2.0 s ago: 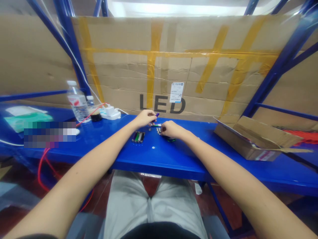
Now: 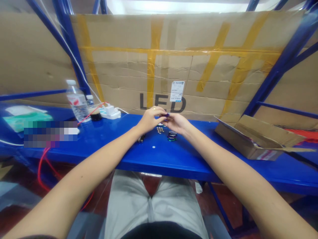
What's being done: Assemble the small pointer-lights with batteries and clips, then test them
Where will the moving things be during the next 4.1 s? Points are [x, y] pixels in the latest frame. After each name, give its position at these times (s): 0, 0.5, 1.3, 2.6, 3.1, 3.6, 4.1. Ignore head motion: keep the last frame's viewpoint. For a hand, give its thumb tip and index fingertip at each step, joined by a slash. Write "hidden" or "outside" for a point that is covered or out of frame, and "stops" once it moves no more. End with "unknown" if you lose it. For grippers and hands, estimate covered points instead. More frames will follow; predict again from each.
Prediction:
purple pointer-light body: [165, 116] [163, 115] [163, 118] [164, 120] [164, 123] stops
left hand: [165, 117]/[167, 116] [158, 113]/[161, 113] [163, 118]/[167, 113] [156, 118]/[159, 119] [158, 133]/[161, 135] stops
right hand: [165, 116]/[164, 112] [161, 118]/[162, 116] [164, 121]/[162, 119] [166, 123]/[166, 119] [167, 126]/[165, 123] stops

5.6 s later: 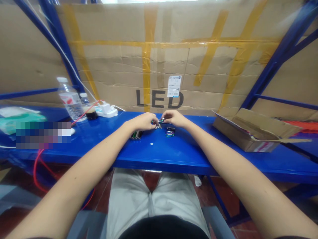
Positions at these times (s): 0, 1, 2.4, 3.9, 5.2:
left hand: [155, 126]/[158, 127] [154, 127]/[155, 131] [158, 119]/[158, 118] [160, 116]/[162, 117] [157, 112]/[160, 113]

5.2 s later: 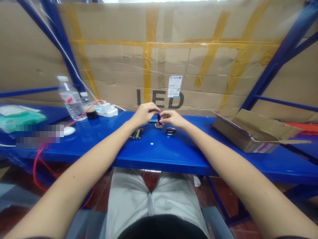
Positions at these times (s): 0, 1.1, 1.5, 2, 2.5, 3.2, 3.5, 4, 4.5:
purple pointer-light body: [159, 117] [160, 110] [158, 109] [158, 111] [162, 116] stops
left hand: [158, 112]/[161, 113] [159, 112]/[162, 104] [159, 112]/[164, 107] [159, 114]/[162, 108] [161, 116]/[162, 115] [161, 116]/[161, 117] [162, 116]/[160, 117] [162, 116]/[161, 116] [162, 116]/[164, 117]
right hand: [159, 122]/[159, 119] [158, 118]/[162, 111] [160, 109]/[162, 109] [161, 114]/[163, 114] [160, 115]/[163, 118] [164, 116]/[167, 121] stops

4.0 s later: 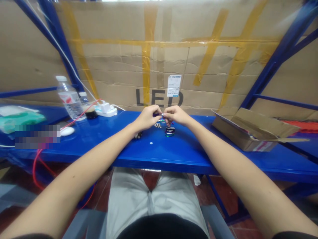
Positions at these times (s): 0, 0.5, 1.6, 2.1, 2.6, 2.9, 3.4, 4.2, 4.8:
purple end cap with clip: hidden hidden [171, 122] [167, 115] [163, 115] stops
left hand: [161, 115]/[160, 116] [161, 116]/[163, 116] [159, 117]/[161, 118] [157, 115]/[159, 111] [159, 114]/[159, 115] [160, 114]/[160, 116] [158, 114]/[159, 110] [158, 114]/[159, 113] [159, 113]/[159, 109]
right hand: [160, 116]/[166, 119] [162, 117]/[167, 119] [171, 123]/[171, 123] [167, 116]/[168, 118] [160, 113]/[163, 114] [162, 113]/[167, 112] [162, 114]/[166, 113] [164, 112]/[166, 113] [160, 113]/[161, 118]

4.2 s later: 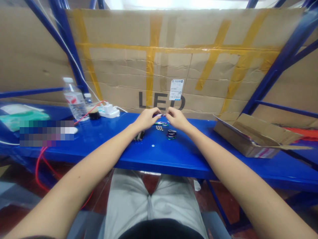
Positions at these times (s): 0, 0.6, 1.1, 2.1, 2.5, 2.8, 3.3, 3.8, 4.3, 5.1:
left hand: [160, 117]/[162, 116] [162, 116]/[162, 112] [151, 95]/[161, 104] [147, 95]/[161, 102] [147, 95]/[161, 103] [147, 95]/[162, 103] [143, 95]/[160, 102] stops
right hand: [166, 115]/[169, 116] [163, 116]/[163, 121] [164, 116]/[165, 119] [164, 114]/[163, 119] [164, 116]/[163, 120] [164, 115]/[164, 118] [165, 115]/[164, 118] [164, 115]/[164, 118] [166, 114]/[164, 117] [164, 113]/[165, 116]

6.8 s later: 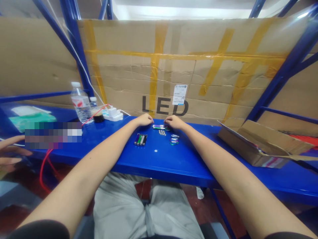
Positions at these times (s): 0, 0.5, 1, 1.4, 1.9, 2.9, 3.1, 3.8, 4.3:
black pointer-light body: [145, 140] [146, 140] [154, 138] [155, 138] [160, 136] [170, 122] stops
left hand: [152, 123]/[154, 124] [145, 139]/[149, 135] [153, 137]/[155, 134] [151, 132]/[153, 133] [156, 129]/[159, 130] [157, 134]/[159, 135] [157, 135]/[158, 135] [160, 133]/[162, 131] [168, 121]/[170, 120]
right hand: [167, 121]/[164, 124] [174, 124]/[171, 127] [172, 126]/[168, 128] [167, 128]/[165, 130] [164, 137]/[162, 139] [172, 123]/[169, 123] [171, 123]/[168, 124] [172, 124]/[170, 124] [174, 125]/[171, 124]

